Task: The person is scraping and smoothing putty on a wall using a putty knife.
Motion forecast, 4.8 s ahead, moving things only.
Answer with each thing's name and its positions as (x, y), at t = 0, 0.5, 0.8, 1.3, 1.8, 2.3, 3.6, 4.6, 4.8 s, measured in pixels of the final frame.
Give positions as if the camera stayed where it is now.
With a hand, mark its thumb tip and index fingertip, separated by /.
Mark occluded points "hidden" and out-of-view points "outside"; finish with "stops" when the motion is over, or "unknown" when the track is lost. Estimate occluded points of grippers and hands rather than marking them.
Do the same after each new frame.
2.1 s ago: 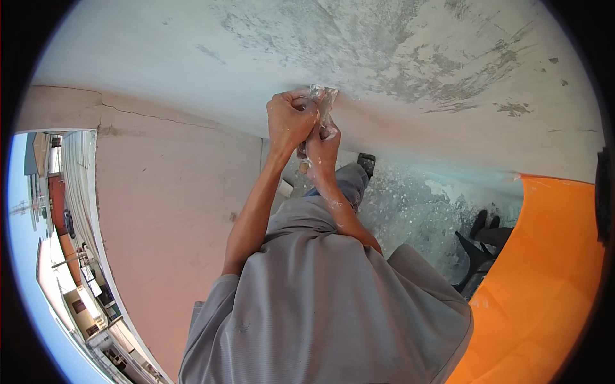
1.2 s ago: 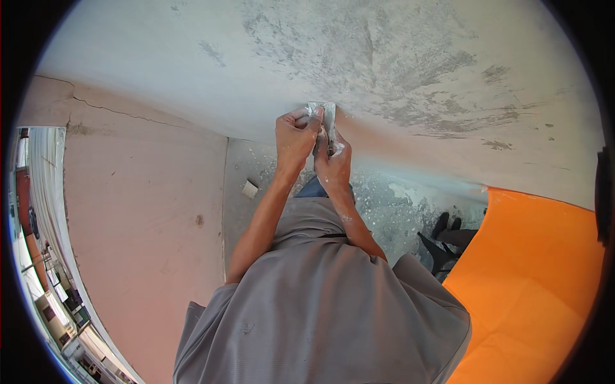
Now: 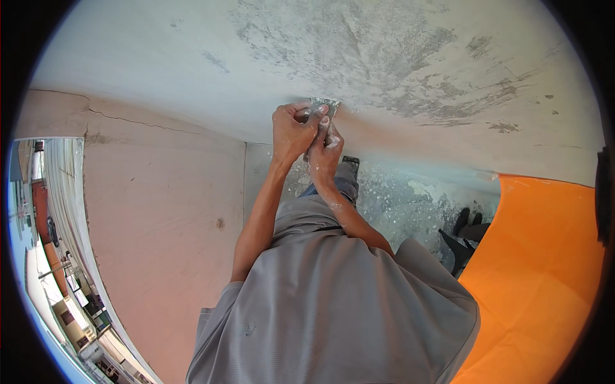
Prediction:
metal putty knife: (321, 121) (331, 121) (326, 119) (319, 116) (329, 168) (376, 184) (373, 117) (379, 231) (383, 209)
left hand: (322, 108)/(319, 116) (332, 112)/(335, 116) (327, 106)/(329, 109) (323, 101)/(323, 106) (260, 143)/(264, 144) (257, 209)/(255, 200) (266, 210)/(269, 202) (347, 72)/(342, 32) (305, 153)/(307, 126)
right hand: (324, 118)/(308, 128) (336, 122)/(336, 119) (329, 116)/(323, 120) (323, 112)/(309, 121) (326, 177)/(325, 177) (370, 193)/(366, 183) (377, 132)/(378, 129) (379, 225)/(375, 227) (381, 211)/(378, 212)

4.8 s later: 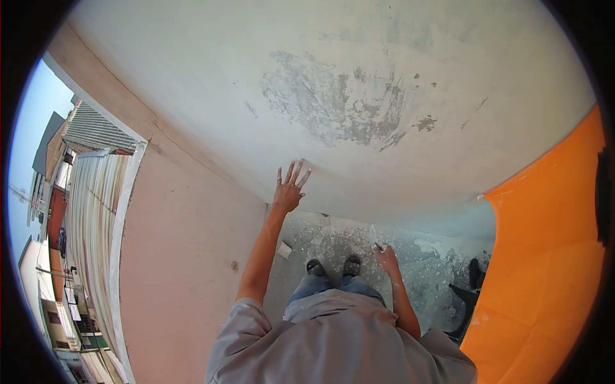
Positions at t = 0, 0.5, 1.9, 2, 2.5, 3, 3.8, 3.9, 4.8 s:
metal putty knife: (377, 245) (336, 150) (288, 92) (283, 91) (293, 84) (354, 126) (330, 135) (331, 136) (335, 157)
left hand: (307, 193)/(308, 171) (307, 157)/(320, 156) (285, 72)/(291, 78) (281, 72)/(284, 80) (289, 72)/(295, 78) (188, 172)/(225, 87) (168, 161)/(176, 172) (169, 152)/(178, 159) (169, 219)/(173, 209)
right hand: (375, 246)/(373, 249) (334, 149)/(327, 155) (291, 85)/(283, 100) (287, 82)/(277, 96) (294, 80)/(293, 87) (361, 121)/(347, 129) (335, 128)/(325, 149) (335, 128)/(325, 149) (331, 159)/(329, 164)

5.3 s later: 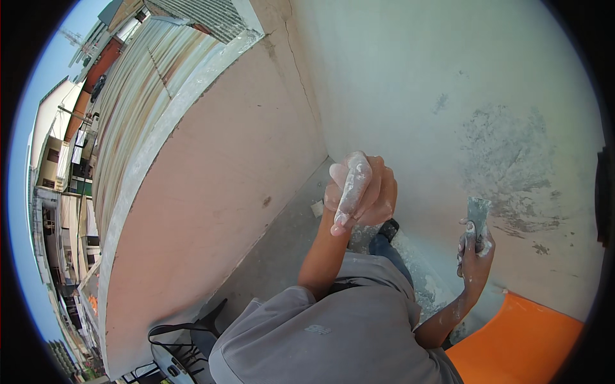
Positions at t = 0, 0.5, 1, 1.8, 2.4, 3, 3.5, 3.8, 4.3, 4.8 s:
metal putty knife: (476, 225) (425, 229) (424, 217) (432, 220) (455, 200) (452, 199) (440, 197) (436, 194) (444, 199) (448, 193)
left hand: (330, 207)/(335, 222) (363, 214)/(358, 221) (338, 209)/(333, 210) (435, 212)/(443, 222) (457, 192)/(460, 198) (415, 185)/(417, 187) (384, 195)/(376, 203) (385, 199)/(378, 204) (424, 231)/(434, 201) (449, 191)/(458, 195)
right hand: (470, 227)/(464, 225) (428, 234)/(424, 231) (423, 223)/(424, 210) (425, 231)/(420, 236) (452, 213)/(456, 204) (451, 209)/(446, 210) (437, 201)/(429, 207) (435, 197)/(424, 204) (441, 202)/(431, 208) (444, 202)/(442, 202)

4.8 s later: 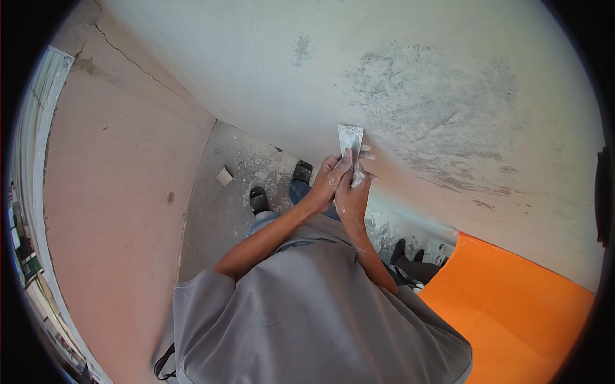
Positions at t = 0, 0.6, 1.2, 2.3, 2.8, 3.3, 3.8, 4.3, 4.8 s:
metal putty knife: (350, 153) (351, 148) (342, 145) (328, 139) (338, 139) (336, 139) (335, 144) (323, 134) (335, 142)
left hand: (349, 154)/(364, 152) (360, 149)/(362, 150) (354, 143)/(354, 145) (342, 142)/(336, 143) (350, 139)/(349, 143) (348, 136)/(349, 140) (347, 139)/(346, 145) (338, 136)/(333, 137) (347, 139)/(345, 147)
right hand: (347, 164)/(345, 162) (347, 162)/(349, 155) (337, 156)/(333, 154) (318, 144)/(307, 146) (337, 149)/(335, 143) (335, 146)/(335, 141) (330, 151)/(329, 146) (311, 141)/(305, 140) (332, 150)/(328, 148)

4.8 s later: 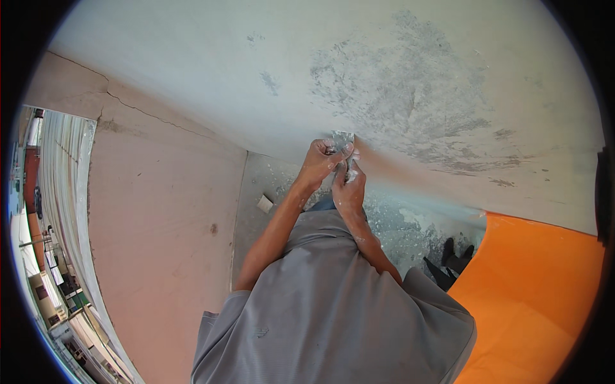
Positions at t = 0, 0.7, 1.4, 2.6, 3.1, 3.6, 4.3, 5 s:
metal putty knife: (343, 153) (361, 149) (360, 149) (354, 150) (364, 147) (345, 138) (343, 146) (344, 146)
left hand: (352, 147)/(353, 155) (368, 144)/(371, 152) (368, 144)/(369, 150) (364, 147)/(364, 155) (369, 139)/(374, 149) (351, 136)/(353, 140) (352, 143)/(349, 147) (355, 143)/(353, 150)
right hand: (342, 160)/(340, 160) (357, 163)/(360, 157) (358, 161)/(356, 157) (351, 161)/(348, 160) (366, 159)/(366, 158) (334, 151)/(337, 151) (332, 155)/(327, 155) (338, 158)/(333, 162)

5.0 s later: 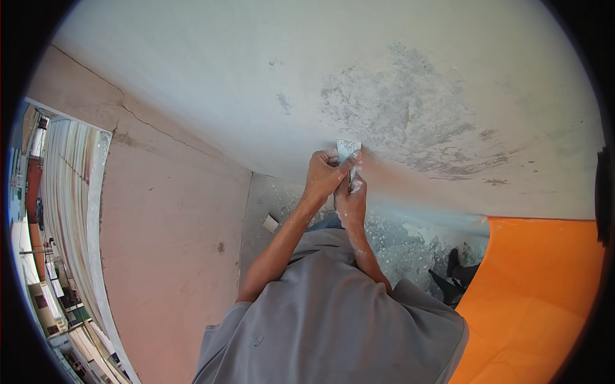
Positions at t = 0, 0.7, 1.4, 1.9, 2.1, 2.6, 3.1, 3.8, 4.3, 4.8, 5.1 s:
metal putty knife: (348, 161) (348, 155) (368, 160) (368, 157) (368, 158) (367, 158) (343, 159) (352, 159) (368, 159) (363, 159) (351, 157)
left hand: (357, 157)/(356, 164) (353, 147)/(357, 155) (370, 151)/(376, 160) (368, 150)/(376, 159) (371, 151)/(378, 157) (371, 152)/(374, 156) (355, 154)/(347, 160) (360, 150)/(362, 156) (370, 153)/(376, 158) (368, 151)/(371, 158) (360, 151)/(357, 159)
right hand: (342, 173)/(338, 177) (346, 168)/(347, 164) (369, 173)/(370, 168) (374, 173)/(377, 168) (375, 176)/(379, 167) (367, 175)/(369, 164) (327, 171)/(323, 174) (353, 170)/(351, 165) (371, 174)/(374, 162) (365, 170)/(366, 161) (347, 170)/(346, 166)

